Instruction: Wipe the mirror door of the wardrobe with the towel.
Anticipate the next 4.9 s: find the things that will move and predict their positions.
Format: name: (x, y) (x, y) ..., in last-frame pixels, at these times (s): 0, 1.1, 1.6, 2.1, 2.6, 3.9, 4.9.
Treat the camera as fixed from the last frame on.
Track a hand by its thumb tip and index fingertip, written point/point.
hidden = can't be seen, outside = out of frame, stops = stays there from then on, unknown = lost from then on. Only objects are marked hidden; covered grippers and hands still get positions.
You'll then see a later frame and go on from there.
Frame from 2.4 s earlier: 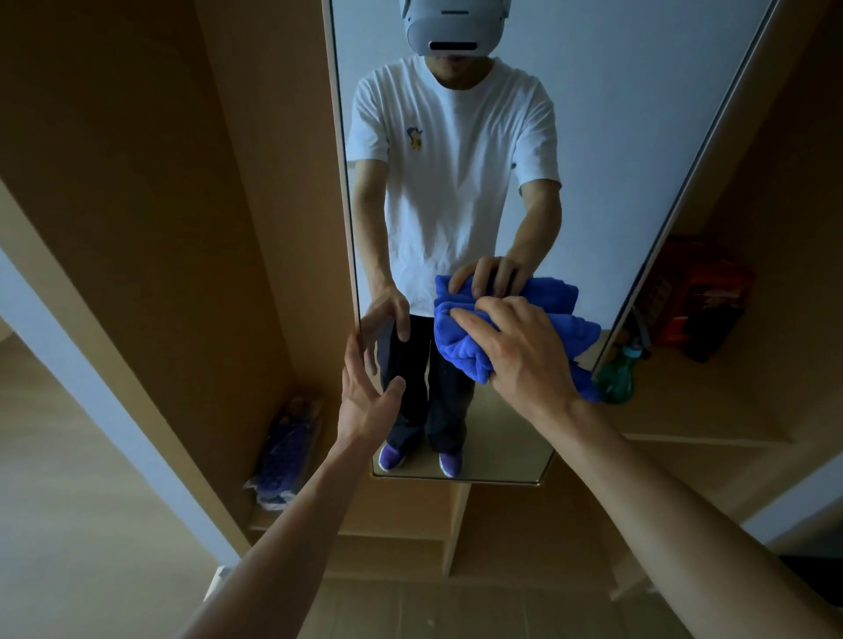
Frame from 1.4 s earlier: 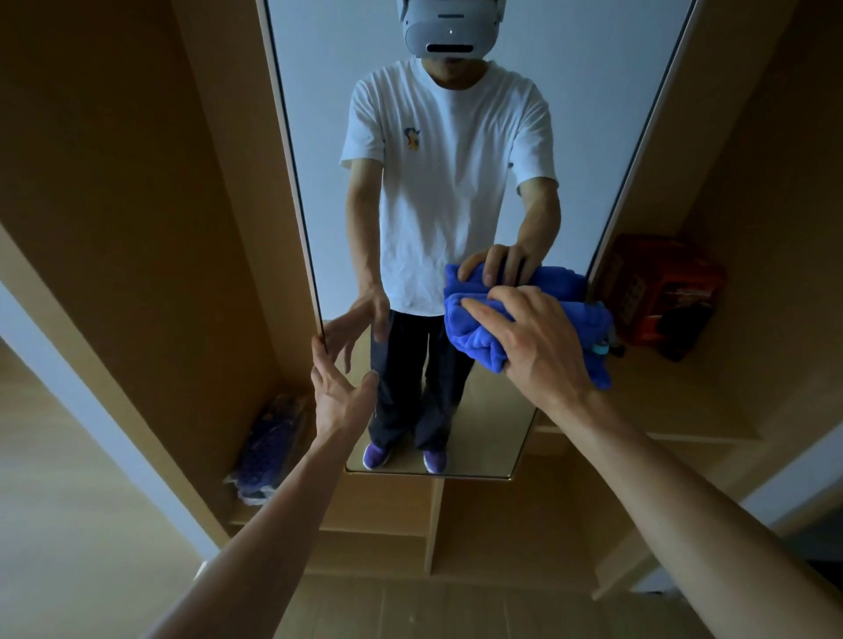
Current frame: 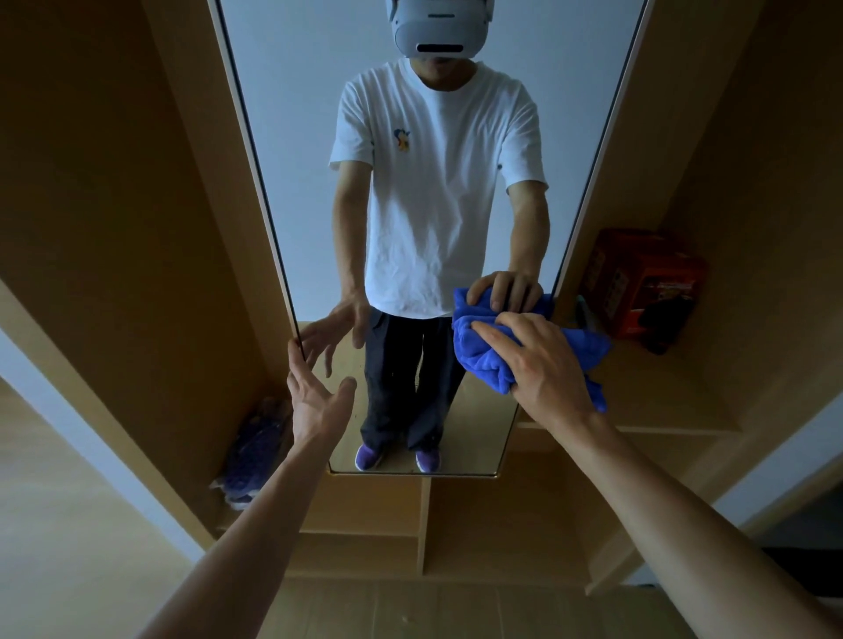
blue towel: (527, 356) (530, 344) (482, 345) (337, 341) (310, 346) (375, 428) (382, 430)
left hand: (347, 377)/(291, 340) (340, 382)/(295, 339) (340, 388)/(299, 339) (320, 404)/(307, 342) (300, 401)/(307, 355) (304, 415)/(310, 371) (307, 395)/(311, 365)
right hand: (502, 369)/(485, 323) (527, 355)/(546, 316) (484, 364)/(491, 325) (339, 351)/(351, 316) (301, 359)/(313, 315) (341, 445)/(326, 404) (353, 446)/(338, 409)

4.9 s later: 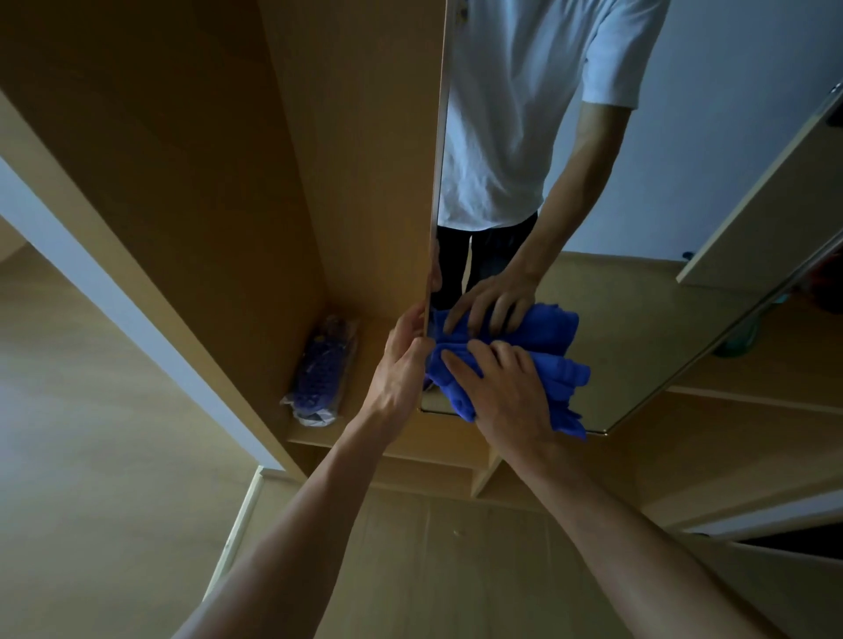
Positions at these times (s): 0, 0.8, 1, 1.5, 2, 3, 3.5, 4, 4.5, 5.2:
blue towel: (507, 382) (581, 345) (571, 379) (612, 365) (625, 371) (675, 374) (658, 407) (708, 379) (674, 408) (683, 371)
left hand: (433, 336)/(440, 300) (470, 360)/(426, 303) (469, 364)/(426, 308) (471, 380)/(415, 324) (474, 379)/(414, 326) (469, 385)/(412, 331) (468, 386)/(412, 333) (466, 389)/(415, 332) (466, 393)/(414, 336) (470, 396)/(419, 336)
right hand: (469, 396)/(454, 352) (530, 348)/(522, 300) (533, 375)/(516, 339) (567, 374)/(554, 320) (582, 383)/(568, 331) (630, 372)/(621, 328) (617, 412)/(600, 376) (658, 381)/(656, 337) (641, 414)/(625, 372) (670, 373)/(710, 343)

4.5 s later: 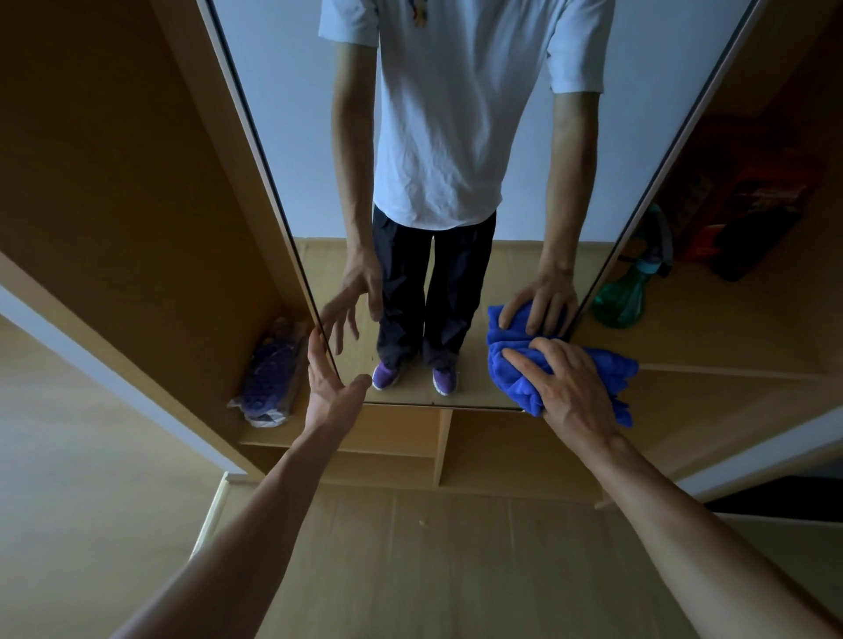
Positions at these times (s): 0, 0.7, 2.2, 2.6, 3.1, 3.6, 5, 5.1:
blue towel: (560, 378) (553, 342) (355, 337) (473, 343) (559, 353) (504, 354) (352, 353) (354, 355)
left hand: (366, 377)/(314, 327) (361, 379)/(319, 326) (331, 390)/(325, 328) (341, 387)/(317, 328) (346, 387)/(320, 323) (342, 389)/(322, 324) (327, 373)/(328, 339) (327, 377)/(330, 339)
right hand: (535, 387)/(513, 348) (543, 344)/(575, 314) (349, 363)/(362, 308) (463, 357)/(489, 315) (553, 357)/(583, 327) (502, 355)/(517, 322) (337, 368)/(340, 320) (344, 366)/(341, 322)

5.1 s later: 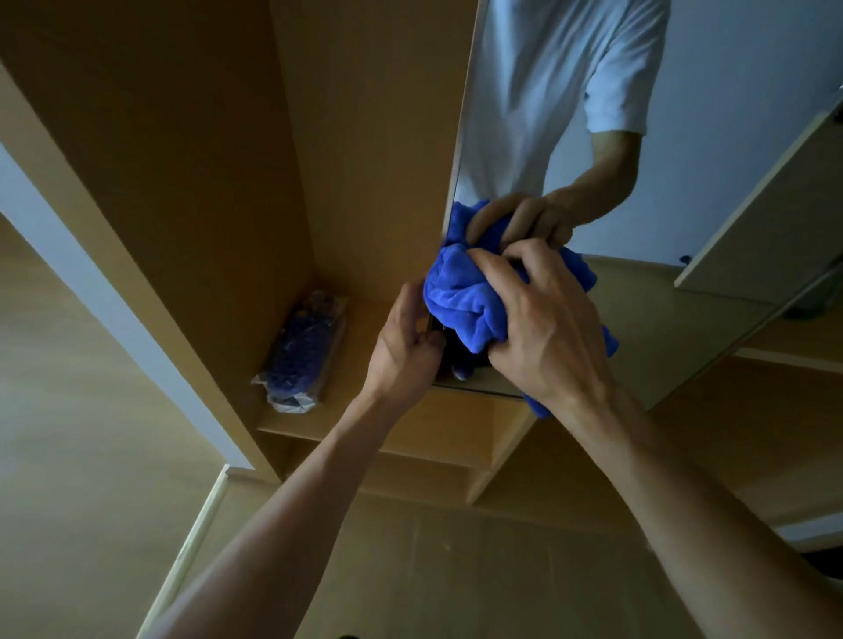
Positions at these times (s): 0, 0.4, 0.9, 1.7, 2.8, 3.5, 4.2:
blue towel: (490, 303) (487, 296) (492, 302) (475, 364) (504, 373) (563, 348) (625, 336)
left hand: (433, 334)/(443, 284) (433, 324)/(444, 290) (438, 333)/(449, 291) (416, 345)/(437, 314) (436, 364)/(423, 312) (462, 379)/(439, 329) (483, 384)/(426, 319)
right hand: (472, 318)/(478, 255) (465, 298)/(468, 260) (465, 290)/(466, 261) (461, 363)/(441, 334) (496, 374)/(479, 352) (555, 348)/(541, 326) (608, 334)/(602, 305)

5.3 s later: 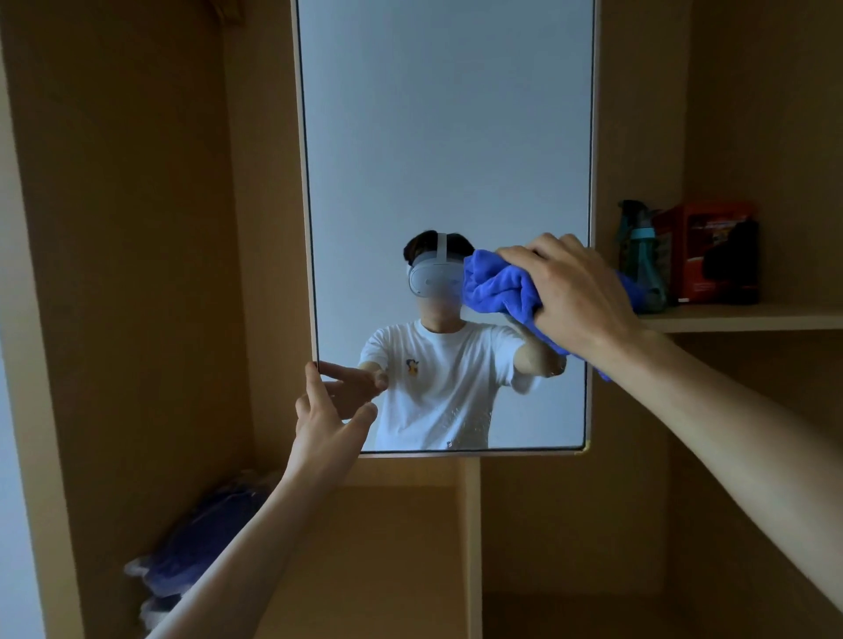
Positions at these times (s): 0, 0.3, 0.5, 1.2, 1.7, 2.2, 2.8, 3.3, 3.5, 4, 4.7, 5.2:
blue towel: (533, 292) (543, 359) (547, 378) (568, 364) (565, 334) (486, 337) (337, 352) (384, 352) (447, 347) (564, 340) (531, 336) (360, 360)
left hand: (370, 401)/(309, 357) (366, 403)/(307, 357) (369, 405)/(310, 358) (369, 410)/(309, 358) (362, 368)/(308, 317) (365, 373)/(313, 316) (295, 339)/(341, 343) (305, 348)/(303, 320) (307, 351)/(305, 325) (306, 354)/(302, 327) (319, 357)/(304, 327) (283, 353)/(316, 333)
right hand: (535, 293)/(506, 257) (527, 374)/(508, 329) (536, 386)/(514, 349) (571, 365)/(571, 319) (565, 300)/(566, 281) (491, 322)/(500, 280) (326, 329)/(348, 302) (385, 338)/(397, 294) (451, 325)/(462, 289) (561, 320)/(578, 283) (523, 327)/(554, 280) (368, 350)/(372, 308)

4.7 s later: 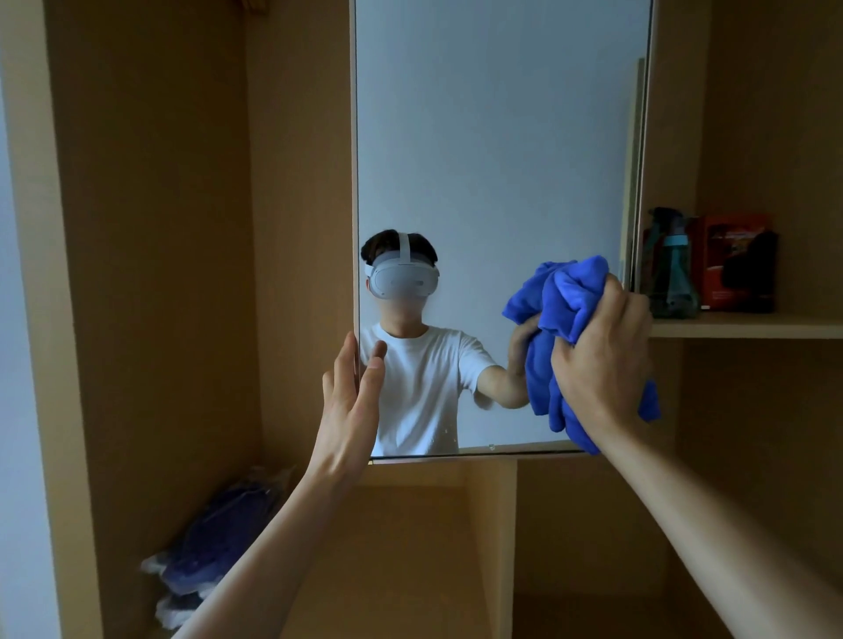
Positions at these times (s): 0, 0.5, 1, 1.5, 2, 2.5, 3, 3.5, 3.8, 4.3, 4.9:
blue towel: (577, 340) (409, 359) (417, 370) (430, 427) (440, 440) (489, 421) (501, 434) (544, 442) (549, 456) (577, 409) (589, 416)
left hand: (375, 355)/(352, 325) (335, 350)/(360, 331) (315, 365)/(364, 351) (329, 372)/(357, 359) (342, 389)/(354, 371) (366, 406)/(352, 379) (387, 438)/(349, 389) (405, 450)/(349, 401) (404, 450)/(350, 401) (414, 453)/(350, 406) (413, 458)/(351, 405)
right hand: (570, 331)/(603, 286) (420, 349)/(421, 307) (407, 361)/(386, 346) (390, 453)/(377, 405) (411, 454)/(387, 418) (469, 426)/(443, 395) (469, 433)/(450, 406) (507, 441)/(484, 415) (515, 455)/(493, 432) (561, 407)/(544, 389) (570, 421)/(551, 386)

